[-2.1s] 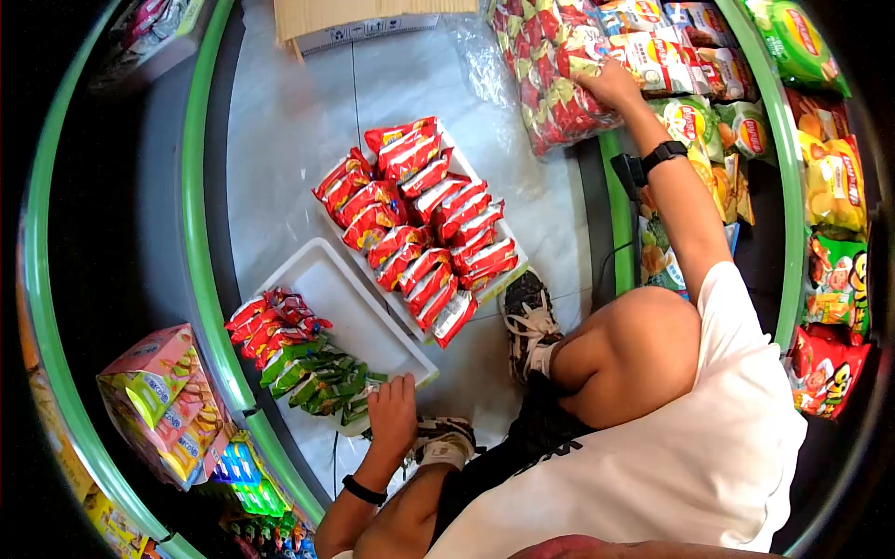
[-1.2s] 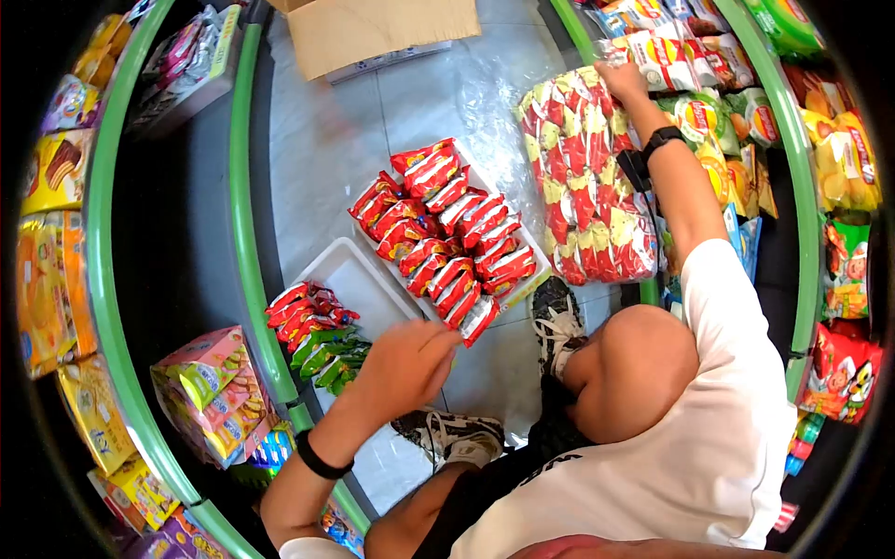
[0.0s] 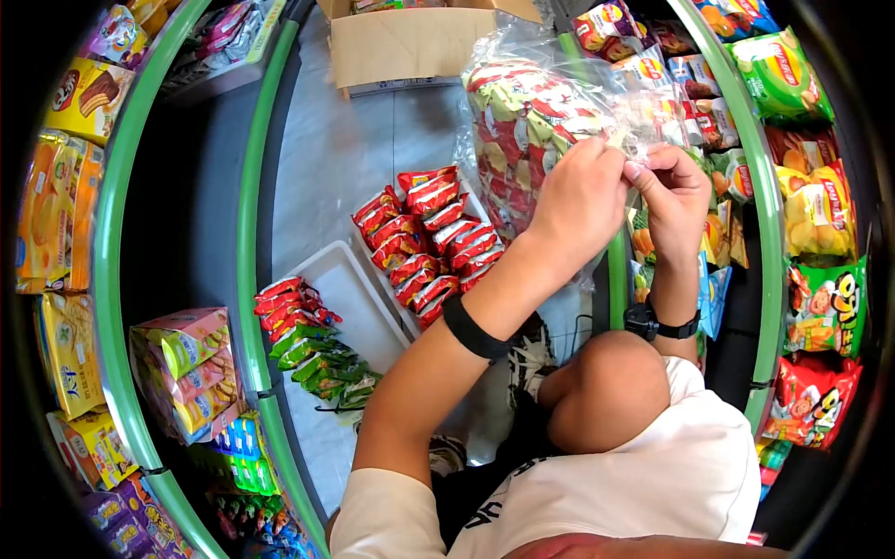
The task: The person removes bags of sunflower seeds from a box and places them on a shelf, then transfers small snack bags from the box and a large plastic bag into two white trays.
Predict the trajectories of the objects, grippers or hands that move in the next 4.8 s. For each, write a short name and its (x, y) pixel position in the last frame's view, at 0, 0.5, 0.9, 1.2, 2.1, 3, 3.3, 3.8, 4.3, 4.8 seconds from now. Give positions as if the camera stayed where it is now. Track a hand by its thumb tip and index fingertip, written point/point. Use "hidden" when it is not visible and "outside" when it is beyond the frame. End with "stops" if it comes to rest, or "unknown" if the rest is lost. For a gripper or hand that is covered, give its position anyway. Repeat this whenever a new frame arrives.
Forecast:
large clear plastic bag of snack packets: (538, 140) (549, 159) (543, 154) (539, 155) (555, 165) (596, 187) (618, 201) (603, 205) (592, 202) (501, 243)
bunch of red and cream snack packets: hidden hidden hidden hidden hidden hidden hidden hidden (664, 182) (521, 198)
left hand: (624, 174)/(618, 161) (590, 148)/(587, 145) (593, 171)/(590, 174) (565, 155)/(570, 161) (528, 141)/(519, 163) (550, 86)/(537, 92) (603, 136)/(600, 137) (605, 183)/(602, 166) (526, 104)/(531, 97) (397, 348)/(397, 330)
right hand: (629, 162)/(642, 162) (607, 159)/(613, 152) (622, 116)/(630, 104) (620, 102)/(620, 90) (635, 99)/(625, 97) (694, 114)/(693, 119) (696, 134)/(694, 121) (668, 206)/(666, 145) (657, 190)/(673, 163) (552, 185)/(539, 103)

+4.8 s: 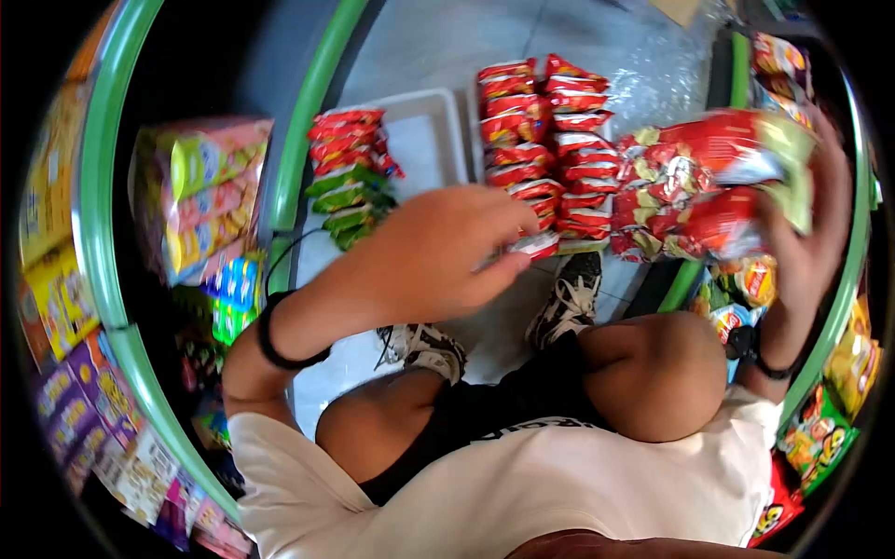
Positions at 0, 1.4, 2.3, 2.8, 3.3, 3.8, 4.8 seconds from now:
bunch of red and cream snack packets: (741, 179) (401, 144) (408, 138) (413, 122) stops
left hand: (519, 252)/(524, 229) (454, 185)/(439, 163) (452, 172)/(423, 144) (454, 182)/(428, 147) (456, 225)/(451, 195) (458, 223)/(457, 203) (451, 236)/(446, 220)
right hand: (765, 187)/(801, 119) (414, 153)/(413, 103) (423, 140)/(396, 87) (520, 152)/(496, 113) (768, 203)/(787, 166) (764, 212)/(785, 186) (434, 202)/(405, 164)

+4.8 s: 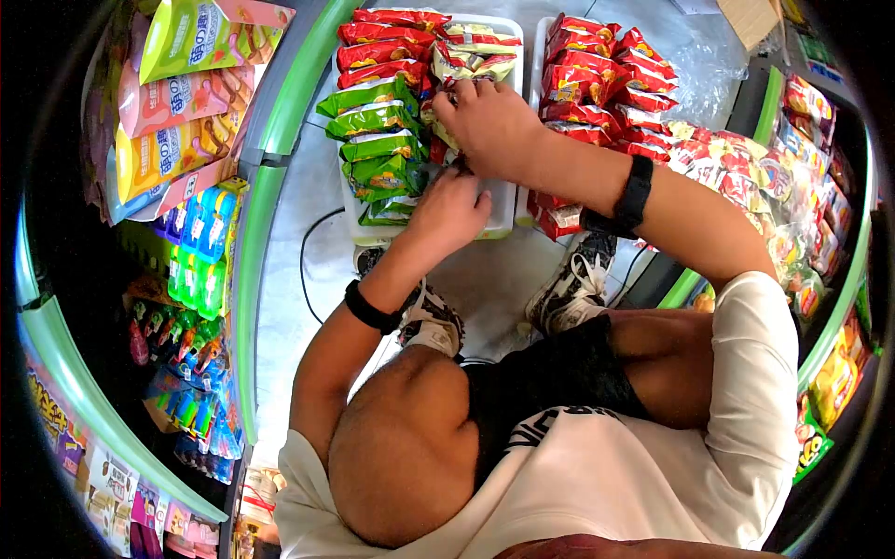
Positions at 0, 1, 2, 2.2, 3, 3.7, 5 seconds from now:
bunch of red and cream snack packets: (445, 123) (448, 109) (449, 114) (450, 113) (457, 115) (465, 118) (463, 111)
left hand: (486, 191)/(479, 172) (495, 235)/(489, 187) (492, 177)/(477, 157) (490, 175)/(476, 153) (492, 172)/(475, 149) (490, 174)/(477, 157) (495, 153)/(483, 153)
right hand: (476, 147)/(451, 97) (454, 117)/(439, 95) (487, 121)/(482, 107) (492, 120)/(490, 107) (495, 109)/(488, 108) (475, 99)/(473, 87) (814, 219)/(811, 212)

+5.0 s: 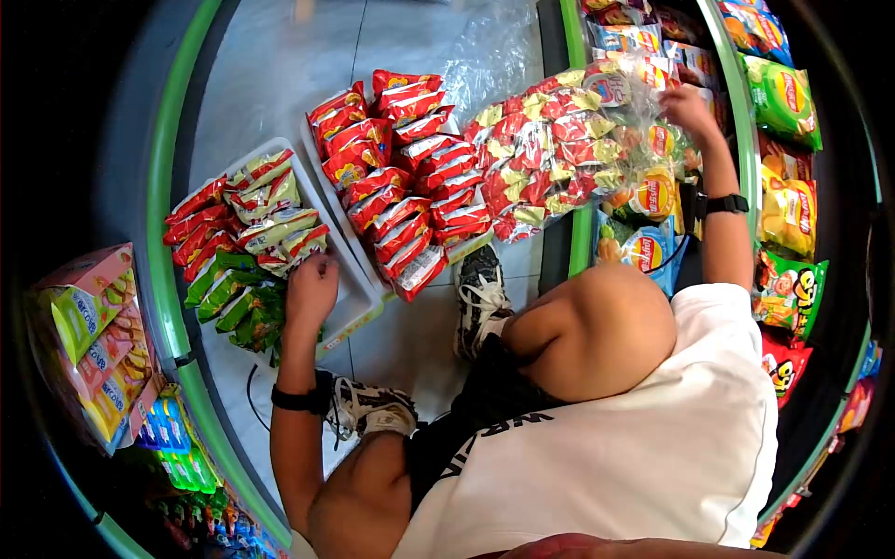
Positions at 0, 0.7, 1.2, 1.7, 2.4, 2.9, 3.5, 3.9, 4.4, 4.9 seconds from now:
red and cream snack packet: hidden hidden hidden hidden (679, 35) (338, 341) (345, 347) (345, 295) (337, 318) (329, 310)
red and cream snack packet: hidden hidden hidden hidden hidden (397, 369) (313, 288) (304, 288) stops
left hand: (331, 256)/(327, 259) (348, 283)/(344, 272) (341, 283)/(338, 270) (342, 281)/(337, 270) (353, 280)/(352, 264) (331, 382)/(338, 303) (363, 356)/(309, 326) (367, 302)/(316, 295) (336, 333)/(316, 312) (335, 336)/(319, 318)
right hand: (665, 94)/(660, 90) (607, 83)/(608, 63) (596, 88)/(601, 71) (606, 75)/(600, 71) (735, 64)/(730, 52) (397, 331)/(375, 330) (327, 267)/(294, 277) (294, 256)/(257, 245) (351, 304)/(330, 294) (356, 306)/(348, 297)

